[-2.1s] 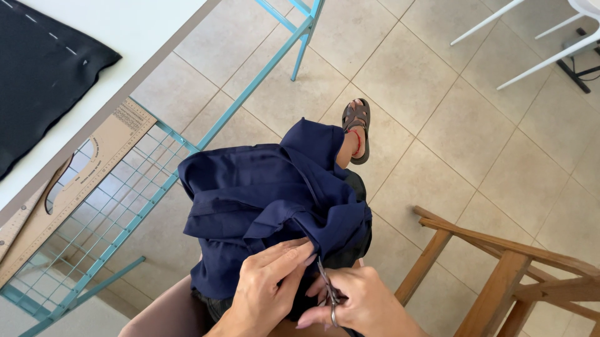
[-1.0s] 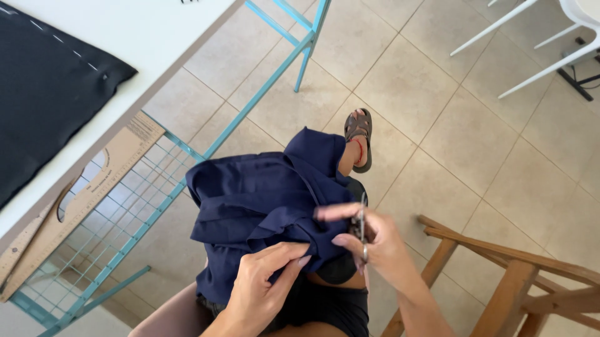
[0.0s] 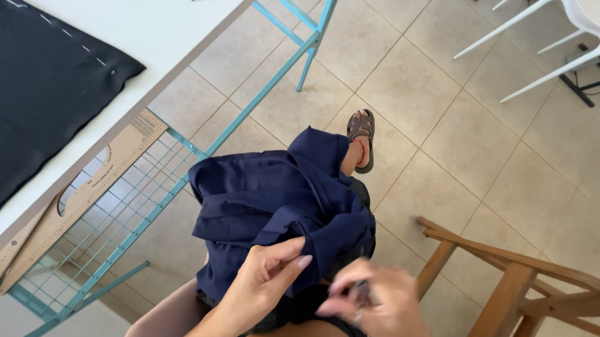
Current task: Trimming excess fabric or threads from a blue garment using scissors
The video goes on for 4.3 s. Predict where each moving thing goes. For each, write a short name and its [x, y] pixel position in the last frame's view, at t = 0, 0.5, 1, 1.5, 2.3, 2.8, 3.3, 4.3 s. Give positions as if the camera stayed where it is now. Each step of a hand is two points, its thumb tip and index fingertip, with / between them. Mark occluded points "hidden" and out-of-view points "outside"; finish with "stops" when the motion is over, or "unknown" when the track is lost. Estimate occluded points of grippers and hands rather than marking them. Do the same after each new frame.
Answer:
small metal scissors: [360, 292] [327, 278] [331, 286] [330, 273] [377, 246] [390, 244] [382, 255] [324, 284]
left hand: [309, 255]/[300, 277] [309, 262]/[317, 277] [307, 262]/[331, 237] [299, 264]/[307, 275] [306, 261]/[314, 262] [302, 262]/[321, 245] [305, 255]/[311, 252] [304, 266]/[313, 255]
right hand: [319, 307]/[332, 292] [297, 305]/[328, 289] [304, 312]/[318, 293] [302, 300]/[324, 282] [336, 248]/[344, 211] [349, 238]/[350, 241] [343, 244]/[347, 237] [289, 304]/[312, 291]

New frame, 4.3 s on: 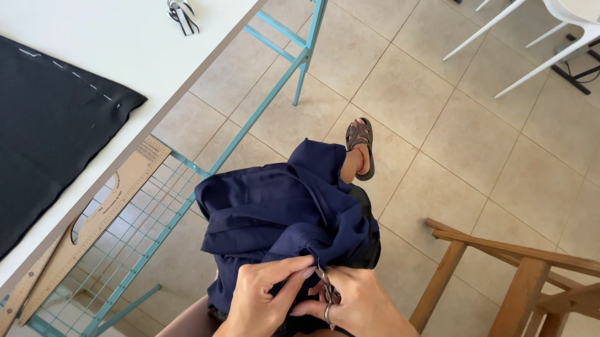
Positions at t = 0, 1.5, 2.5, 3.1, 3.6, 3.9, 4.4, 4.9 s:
small metal scissors: [328, 288] [389, 274] [340, 288] [341, 288] [341, 287] [345, 287] [342, 286] [379, 264]
left hand: [306, 272]/[313, 260] [313, 262]/[316, 263] [306, 265]/[316, 261] [310, 268]/[316, 262] [311, 266]/[315, 274] [309, 264]/[316, 265] [311, 272]/[323, 264] [301, 268]/[311, 260]
right hand: [296, 310]/[317, 296] [351, 262]/[357, 246] [310, 315]/[332, 298] [310, 313]/[333, 301] [309, 308]/[328, 299] [316, 307]/[323, 298] [310, 309]/[325, 304] [340, 252]/[342, 251]

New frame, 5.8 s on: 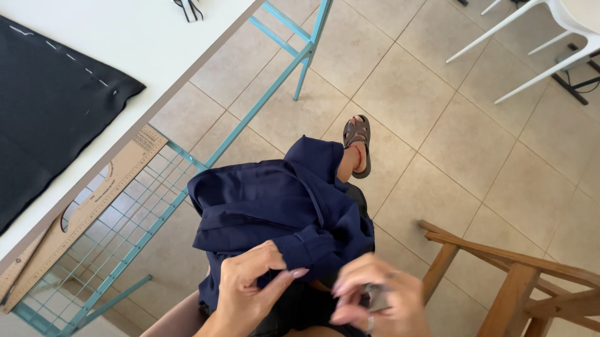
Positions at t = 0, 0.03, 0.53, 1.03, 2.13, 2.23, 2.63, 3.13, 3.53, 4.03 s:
navy blue garment: [279, 218] [279, 218] [273, 229] [235, 178] [281, 214] [281, 214] [284, 209] [289, 208] [285, 208] [272, 205]
small metal scissors: [371, 300] [362, 302] [343, 240] [458, 213] [328, 301] [339, 297] [380, 249] [406, 252] [393, 246] [328, 245]
left hand: [302, 269]/[286, 280] [301, 270]/[284, 280] [223, 235]/[211, 246] unknown
right hand: [330, 316]/[338, 297] [325, 309]/[334, 294] [317, 252]/[313, 214] [428, 198]/[434, 178] [305, 297]/[316, 275] [323, 285]/[326, 276] [354, 244]/[358, 232] [369, 238]/[379, 227] [352, 237]/[363, 220] [306, 256]/[306, 216]

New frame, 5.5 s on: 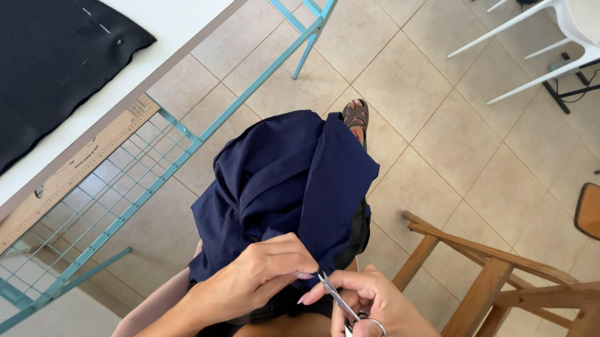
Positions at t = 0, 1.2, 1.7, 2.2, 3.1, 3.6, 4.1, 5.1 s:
small metal scissors: [342, 303] [346, 310] [341, 308] [346, 313] [346, 310] [343, 306] [347, 311] [397, 286]
left hand: [302, 269]/[314, 282] [311, 279]/[321, 280] [310, 277]/[320, 280] [312, 276]/[319, 281] [312, 272]/[321, 275] [313, 273]/[321, 274] [312, 272]/[321, 275] [317, 274]/[322, 276]
right hand: [350, 331]/[305, 300] outside/[310, 308] [320, 334]/[310, 306] outside/[310, 312] outside/[311, 309] [326, 334]/[311, 305] outside/[312, 309] [365, 313]/[364, 288]

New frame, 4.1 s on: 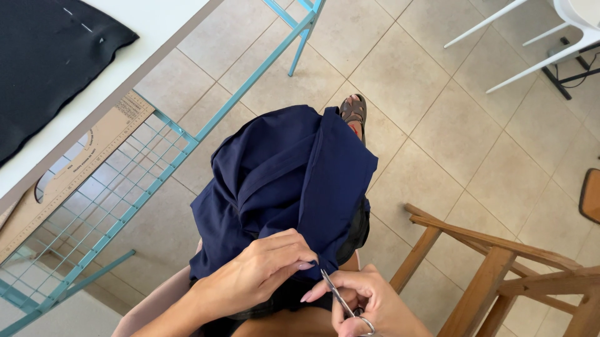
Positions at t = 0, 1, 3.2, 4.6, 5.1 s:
small metal scissors: [341, 301] [389, 273] hidden [383, 274] [381, 281]
left hand: [304, 262]/[314, 265] [309, 264]/[314, 266] outside [328, 262]/[321, 275] [331, 261]/[332, 263]
right hand: [333, 328]/[308, 299] [358, 301]/[357, 276] unknown

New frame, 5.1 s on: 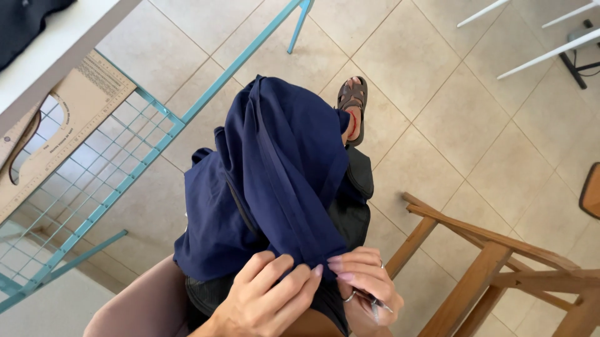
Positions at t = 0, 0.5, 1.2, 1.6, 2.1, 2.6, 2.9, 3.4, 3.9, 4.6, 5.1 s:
small metal scissors: [367, 298] [366, 298] [389, 286] [334, 310] [330, 302] [332, 301] [334, 302] [332, 302] [332, 299] [355, 291] [358, 308]
left hand: [312, 274]/[314, 275] [303, 278]/[289, 294] [310, 282]/[315, 271] [311, 293]/[318, 275] [303, 294]/[309, 283] [307, 297]/[308, 285] [304, 296]/[309, 279] [309, 299]/[310, 285] [303, 298]/[308, 284] [288, 277]/[286, 277] [306, 263]/[307, 259]
right hand: [336, 279]/[343, 276] [336, 281]/[342, 281] [347, 298]/[358, 269] outside/[316, 330] [308, 329]/[324, 329] [307, 328]/[324, 329] [310, 328]/[316, 327] [309, 327]/[324, 330] [307, 321]/[313, 324] [325, 263]/[328, 262] [325, 273]/[331, 270]

